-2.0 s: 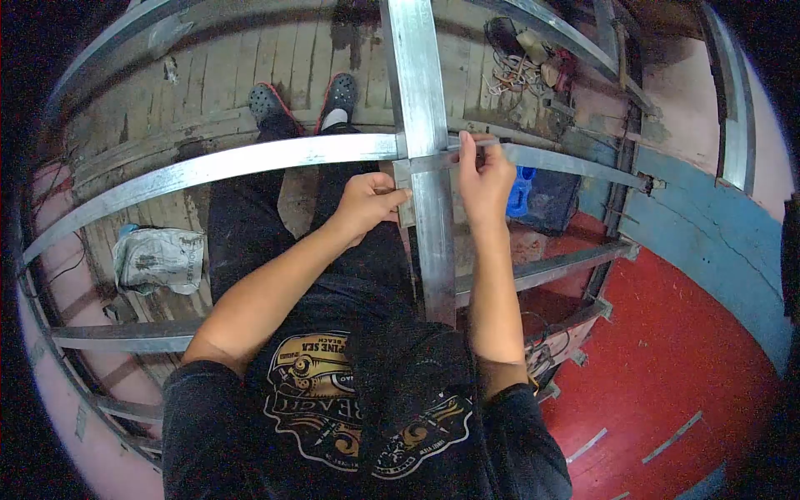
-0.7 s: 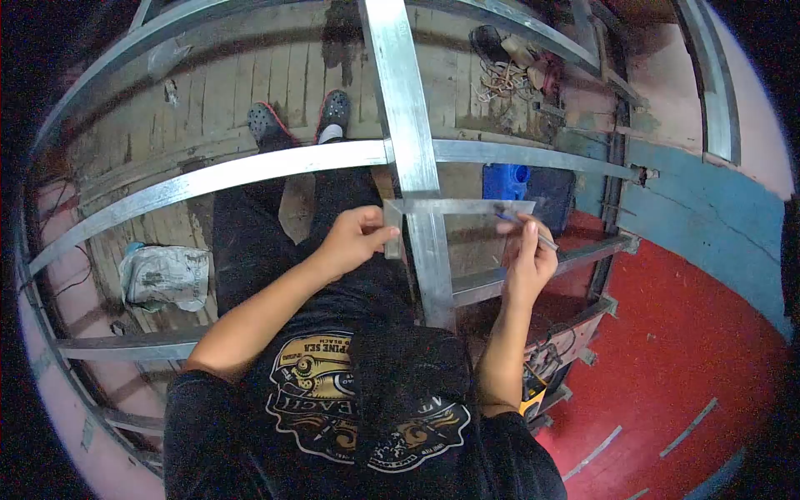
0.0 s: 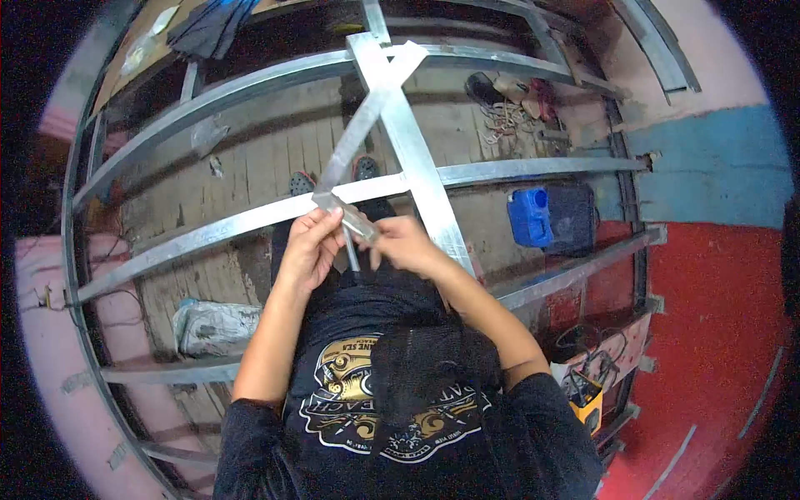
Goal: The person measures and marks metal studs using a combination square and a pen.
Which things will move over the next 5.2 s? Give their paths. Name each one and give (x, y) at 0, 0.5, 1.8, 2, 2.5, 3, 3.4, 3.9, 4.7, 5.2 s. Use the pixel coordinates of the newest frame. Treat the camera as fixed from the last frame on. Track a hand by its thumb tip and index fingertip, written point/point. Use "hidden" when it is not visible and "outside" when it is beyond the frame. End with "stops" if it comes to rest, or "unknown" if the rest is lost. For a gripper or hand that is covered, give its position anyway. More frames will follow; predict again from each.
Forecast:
steel try square: (348, 145) (277, 162) (309, 159) (313, 161) (334, 162) (333, 164) (385, 201) (421, 204) stops
silver pen with black tip: (350, 247) (302, 245) (312, 248) (315, 248) (322, 250) (319, 256) (344, 260) (377, 257) (390, 247) (387, 254)
galvanized metal stud: (421, 175) (420, 176) (401, 179) (404, 180) (403, 185) (427, 178) (414, 179) stops
left hand: (335, 209)/(350, 211) (283, 209)/(295, 203) (301, 214)/(304, 220) (305, 213)/(306, 223) (317, 216)/(323, 221) (313, 222)/(316, 229) (360, 231)/(360, 237) (395, 229)/(396, 235) (405, 221)/(408, 226) (404, 223)/(406, 228)
right hand: (362, 237)/(362, 246) (423, 250)/(456, 234) (418, 264)/(449, 256) (415, 262)/(445, 256) (424, 253)/(428, 257) (435, 258)/(459, 250) (443, 252)/(465, 242) (447, 252)/(458, 253) stops

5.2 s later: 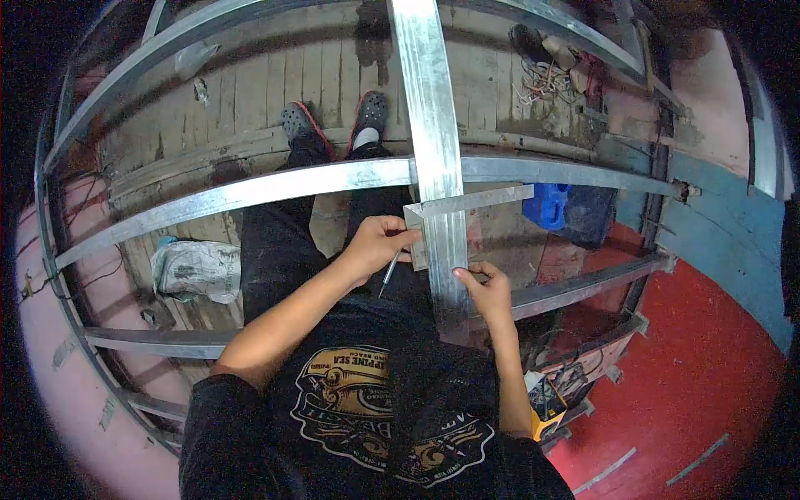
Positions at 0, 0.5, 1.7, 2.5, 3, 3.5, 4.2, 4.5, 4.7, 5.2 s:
steel try square: (448, 204) (412, 205) (446, 128) (448, 129) (447, 128) (446, 130) (446, 131) (446, 130) (445, 130) (453, 129)
silver pen with black tip: (390, 269) (361, 279) (383, 198) (388, 195) (389, 196) (385, 203) (383, 208) (387, 207) (403, 196) (482, 219)
left hand: (418, 233)/(419, 238) (385, 239)/(389, 245) (414, 154)/(414, 161) (418, 155)/(415, 164) (418, 154)/(413, 164) (415, 155)/(414, 162) (414, 160)/(413, 166) (416, 157)/(412, 168) (415, 156)/(412, 167) (421, 153)/(410, 164)
right hand: (456, 273)/(467, 268) (424, 260)/(468, 240) (426, 263)/(472, 241) (549, 207)/(542, 190) (485, 159)/(474, 152) (390, 215)/(402, 213) (386, 214)/(389, 218) (388, 212)/(390, 211) (400, 218)/(399, 221) (458, 234)/(459, 227)

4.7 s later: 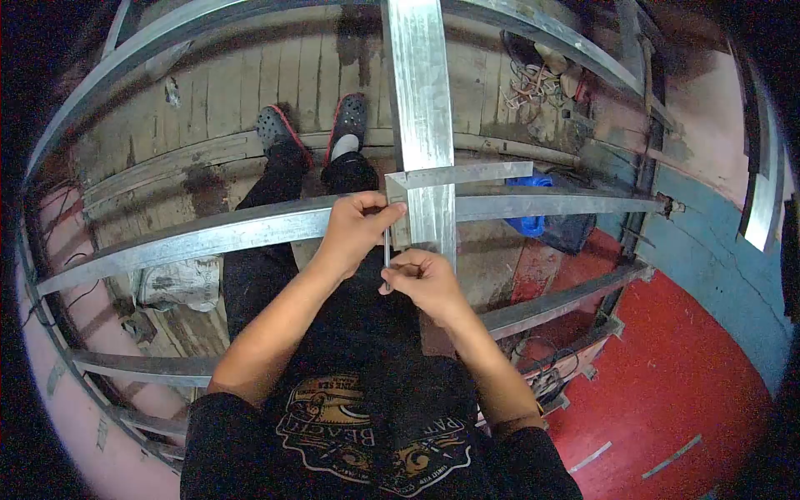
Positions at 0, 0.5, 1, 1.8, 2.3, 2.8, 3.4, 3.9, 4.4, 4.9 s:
silver pen with black tip: (388, 249) (469, 272) (490, 266) (479, 255) (475, 252) (497, 209) (451, 159) (465, 163) (489, 165) (451, 161)
right hand: (384, 273)/(384, 275) (443, 290)/(445, 282) (461, 267)/(462, 260) (450, 256)/(450, 252) (448, 250)/(454, 244) (480, 203)/(482, 201) (431, 156)/(437, 160) (440, 159)/(445, 162) (468, 157)/(471, 162) (433, 159)/(440, 162)

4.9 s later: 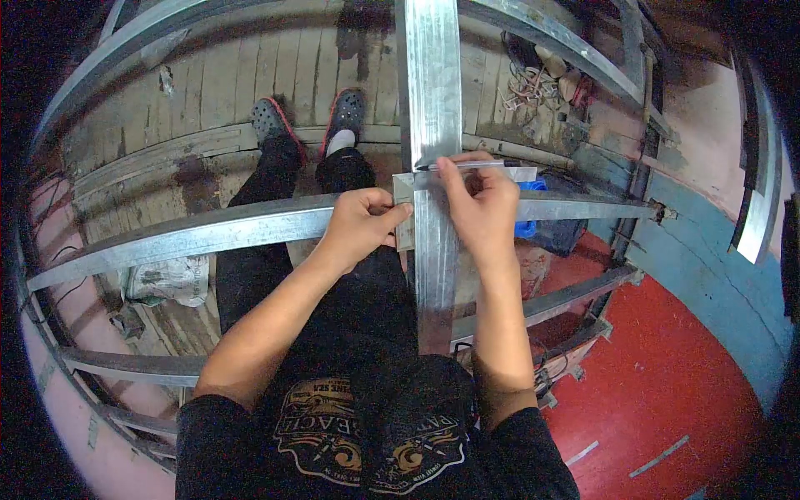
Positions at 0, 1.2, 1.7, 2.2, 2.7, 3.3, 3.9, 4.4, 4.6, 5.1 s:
steel try square: (428, 180) (438, 178) (438, 180) (435, 177) (434, 179) (437, 176) (440, 177) (406, 233) (364, 272) (330, 342)
silver pen with black tip: (462, 165) (496, 178) (494, 181) (479, 172) (483, 174) (491, 169) (518, 181) (505, 294) (449, 318) (286, 370)
left hand: (409, 206)/(408, 211) (408, 207)/(407, 213) (407, 207)/(407, 212) (409, 205)/(409, 209) (408, 206)/(407, 210) (406, 207)/(405, 209) (411, 205)/(409, 210) (372, 271)/(370, 262) (328, 314)/(314, 266) (306, 373)/(310, 363)
right hand: (445, 162)/(450, 165) (476, 170)/(477, 175) (477, 172)/(480, 176) (461, 165)/(464, 171) (462, 167)/(466, 173) (471, 161)/(476, 168) (505, 168)/(503, 172) (496, 284)/(477, 293) (424, 337)/(422, 335) (315, 394)/(329, 375)

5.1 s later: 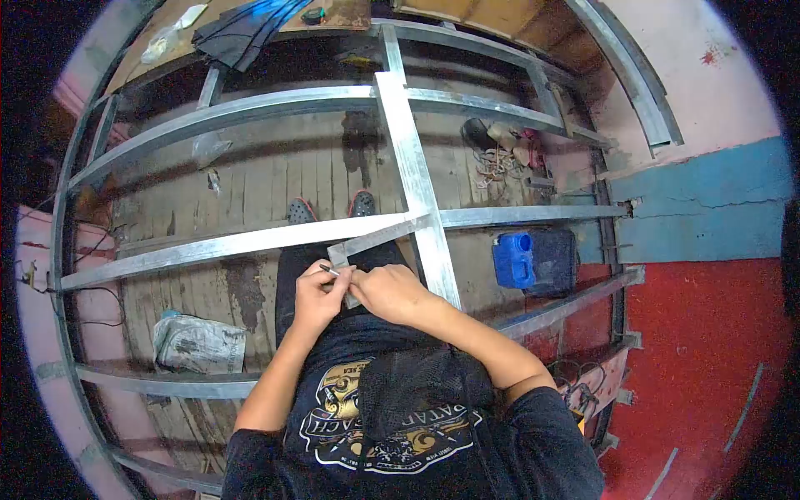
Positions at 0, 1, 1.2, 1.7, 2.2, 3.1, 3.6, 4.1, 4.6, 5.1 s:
steel try square: (364, 242) (326, 233) (349, 223) (437, 198) (460, 184) (455, 179) stops
silver pen with black tip: (332, 271) (320, 273) (335, 270) (421, 230) (439, 201) (441, 196) stops
galvanized metal stud: (422, 210) (431, 209) (449, 208) (447, 207) (451, 201) stops
left hand: (346, 274)/(349, 270) (305, 262)/(313, 270) (323, 257)/(331, 262) (417, 217)/(420, 227) (443, 198)/(443, 205) (443, 189)/(445, 196) stops
right hand: (351, 288)/(362, 284) (442, 267)/(449, 252) (462, 261)/(460, 264) (467, 267)/(466, 266) (465, 215)/(471, 215) (458, 182)/(460, 189) (459, 184)/(460, 192) (459, 183)/(460, 190) (455, 190)/(458, 193) (453, 189)/(456, 194)

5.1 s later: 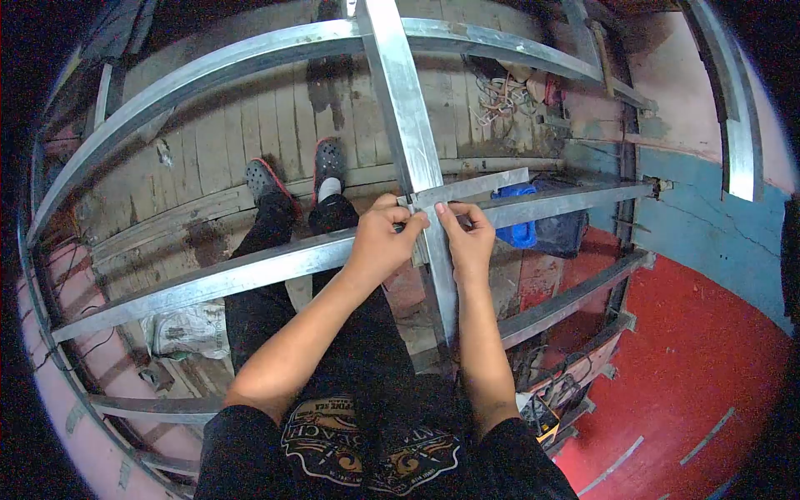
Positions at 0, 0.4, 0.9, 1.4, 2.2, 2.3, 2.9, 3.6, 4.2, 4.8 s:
silver pen with black tip: (415, 225) (415, 226) (475, 230) (470, 233) (469, 234) (469, 234) (488, 219) (470, 188) (464, 187) (480, 181)
left hand: (425, 219)/(422, 222) (421, 218)/(417, 223) (418, 229)/(407, 201) (416, 224)/(415, 222) (416, 222)/(411, 222) stops
right hand: (440, 207)/(445, 209) (441, 231)/(453, 229) (461, 236)/(463, 241) (453, 237)/(456, 238) (455, 236)/(457, 238) (453, 237)/(456, 238) (477, 209)/(478, 211) (454, 181)/(461, 188) (447, 180)/(452, 188) (470, 175)/(474, 182)

